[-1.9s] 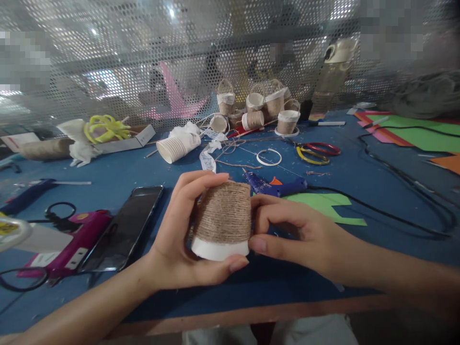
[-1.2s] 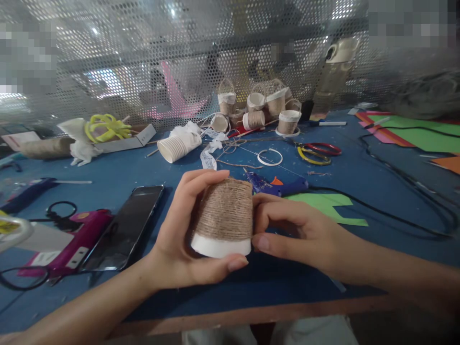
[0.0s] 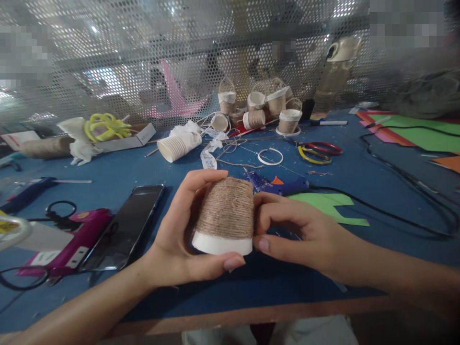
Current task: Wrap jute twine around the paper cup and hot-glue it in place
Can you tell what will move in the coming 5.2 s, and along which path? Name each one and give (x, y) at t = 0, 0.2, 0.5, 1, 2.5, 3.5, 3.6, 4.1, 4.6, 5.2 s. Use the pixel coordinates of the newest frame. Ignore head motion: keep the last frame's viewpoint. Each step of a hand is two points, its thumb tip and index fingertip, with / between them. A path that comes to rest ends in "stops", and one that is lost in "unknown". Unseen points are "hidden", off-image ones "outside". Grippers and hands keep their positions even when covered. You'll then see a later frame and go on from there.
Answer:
twine-wrapped paper cup: (225, 217) (226, 217) (226, 218) (221, 209) (221, 221) (221, 223) (220, 222) (221, 224) stops
jute twine strand: (254, 235) (255, 235) (255, 235) (254, 229) (253, 244) (253, 247) (252, 247) (256, 244) (260, 240) (255, 241)
left hand: (247, 269)/(229, 176) (248, 264)/(230, 177) (248, 264)/(229, 178) (240, 258)/(224, 171) (240, 268)/(233, 182) (240, 275)/(233, 183) (240, 275)/(232, 183) (243, 280)/(235, 184) (245, 283)/(236, 185) (246, 289)/(237, 187)
right hand: (251, 244)/(271, 253) (252, 243)/(274, 253) (252, 246)/(272, 253) (250, 236)/(261, 238) (256, 228)/(261, 240) (255, 238)/(257, 249) (253, 239)/(251, 247) (255, 225)/(252, 236) (264, 210)/(258, 219) (257, 212)/(268, 219)

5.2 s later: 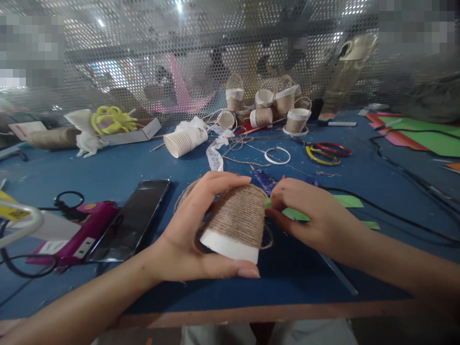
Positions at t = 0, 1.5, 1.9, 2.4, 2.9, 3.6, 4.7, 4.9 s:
twine-wrapped paper cup: (236, 223) (233, 219) (233, 215) (234, 205) (238, 207) (238, 208) (249, 215) (248, 217)
blue hot glue gun: (267, 182) (277, 191) (277, 197) (282, 186) (319, 153) (347, 191) (356, 202) (356, 204)
jute twine strand: (271, 239) (270, 236) (273, 231) (265, 215) (264, 203) (269, 207) (268, 204) (264, 201)
left hand: (260, 287)/(252, 183) (256, 274)/(249, 180) (255, 261)/(246, 176) (239, 220)/(234, 172) (238, 224)/(239, 175) (240, 249)/(239, 173) (252, 243)/(252, 182) (243, 244)/(247, 183)
right hand: (267, 210)/(278, 218) (296, 198)/(279, 181) (300, 203)/(287, 193) (296, 198)/(289, 187) (292, 174)/(293, 186) (281, 221)/(291, 216) (281, 207)/(290, 208) (283, 209)/(294, 211)

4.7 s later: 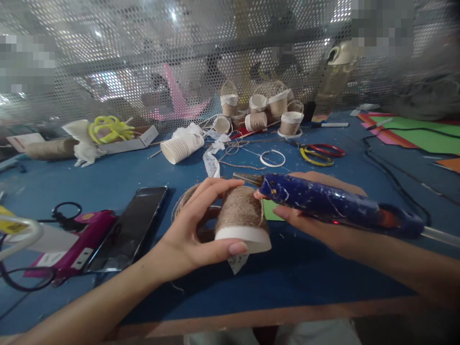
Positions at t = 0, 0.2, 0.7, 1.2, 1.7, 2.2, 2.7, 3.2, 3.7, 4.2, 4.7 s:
twine-wrapped paper cup: (242, 219) (241, 221) (239, 236) (241, 261) (231, 232) (226, 224) (225, 235) (230, 246) (227, 223) (223, 217) (220, 211)
blue hot glue gun: (332, 205) (332, 207) (334, 213) (332, 194) (339, 186) (340, 182) (338, 192) (329, 194) (346, 214) (349, 214) (347, 217)
jute twine strand: (262, 207) (257, 205) (252, 213) (267, 226) (275, 216) (262, 204) (261, 203) (262, 217) (246, 183) (243, 179) (242, 180)
left hand: (245, 247)/(245, 186) (236, 248)/(241, 188) (216, 245)/(249, 190) (214, 279)/(257, 197) (212, 219)/(241, 188) (202, 204)/(235, 182) (200, 207)/(238, 187) (210, 227)/(242, 190) (208, 223)/(227, 183) (209, 239)/(219, 182) (225, 242)/(220, 183)
right hand: (273, 210)/(282, 211) (275, 212)/(285, 214) (274, 220)/(267, 203) (277, 215)/(275, 211) (281, 203)/(274, 196) (284, 205)/(269, 198) (278, 210)/(260, 194) (275, 218)/(264, 205) (288, 225)/(313, 227) (305, 230)/(335, 217) (302, 229)/(334, 219)

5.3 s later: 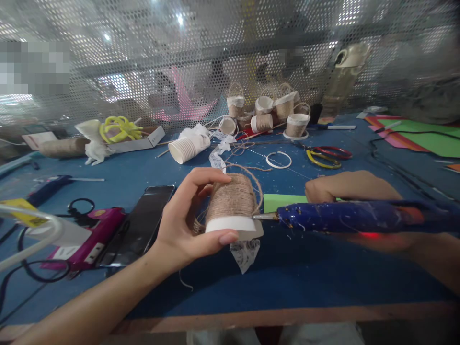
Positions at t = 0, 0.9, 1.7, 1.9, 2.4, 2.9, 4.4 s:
twine-wrapped paper cup: (234, 208) (229, 205) (227, 204) (226, 204) (223, 202) stops
blue hot glue gun: (361, 218) (354, 212) (352, 213) (351, 213) (345, 219) (342, 224) (347, 227)
jute twine strand: (255, 178) (249, 172) (247, 169) (246, 168) (242, 166) stops
left hand: (241, 238)/(231, 183) (219, 212)/(221, 175) (210, 195)/(220, 176) (208, 192)/(219, 175) (202, 182)/(216, 175) (198, 174)/(216, 173) (199, 171)/(218, 174)
right hand: (313, 227)/(347, 218) (310, 218)/(343, 217) (311, 218)/(345, 218) (311, 217)/(344, 215) (306, 223)/(339, 222) (305, 228)/(335, 223) (307, 224)/(334, 224)

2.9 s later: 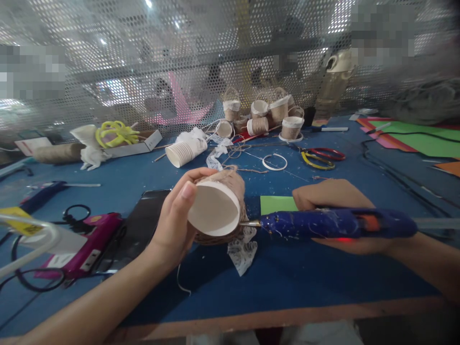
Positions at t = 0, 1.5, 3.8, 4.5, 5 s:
twine-wrapped paper cup: (216, 203) (219, 204) (222, 208) (222, 211) (228, 219)
blue hot glue gun: (333, 224) (339, 227) (348, 235) (351, 236) (351, 229)
jute twine strand: (234, 169) (236, 170) (238, 172) (241, 176) (248, 180)
left hand: (193, 179)/(212, 177) (194, 176)/(214, 178) (197, 178)/(216, 182) (203, 179)/(221, 184) (212, 192)/(227, 189)
right hand: (299, 229)/(327, 224) (301, 225)/(327, 224) (309, 212)/(331, 225) (313, 214)/(332, 224) (306, 217)/(332, 221)

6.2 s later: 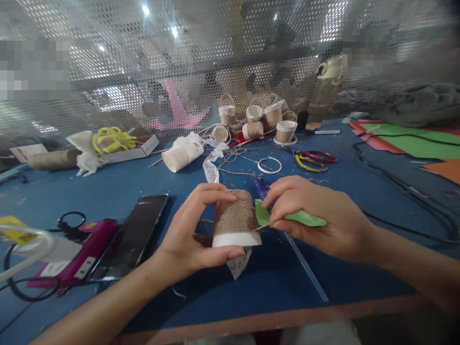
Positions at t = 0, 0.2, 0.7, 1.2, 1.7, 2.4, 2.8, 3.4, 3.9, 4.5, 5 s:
twine-wrapped paper cup: (236, 219) (234, 217) (234, 213) (236, 215) (237, 217) (239, 219) (239, 219) (240, 223) (241, 230) (240, 231) (234, 234)
jute twine strand: (264, 227) (267, 224) (264, 226) (264, 227) (264, 227) (264, 227) (265, 227) (266, 231) (271, 237) (265, 246) (259, 250)
left hand: (245, 255)/(233, 202) (242, 251)/(230, 197) (239, 247)/(226, 195) (243, 250)/(226, 195) (246, 257)/(222, 196) (248, 260)/(216, 196) (246, 264)/(216, 196) (250, 271)/(222, 196) (248, 287)/(217, 202) (242, 273)/(239, 202) (252, 272)/(244, 201)
right hand: (275, 228)/(276, 230) (277, 228)/(281, 232) (273, 230)/(281, 237) (270, 228)/(282, 237) (268, 231)/(280, 239) (263, 231)/(280, 238) (266, 233)/(283, 241) (264, 244)/(281, 246) (270, 250)/(287, 246) (265, 261)/(281, 250) (259, 256)/(278, 258)

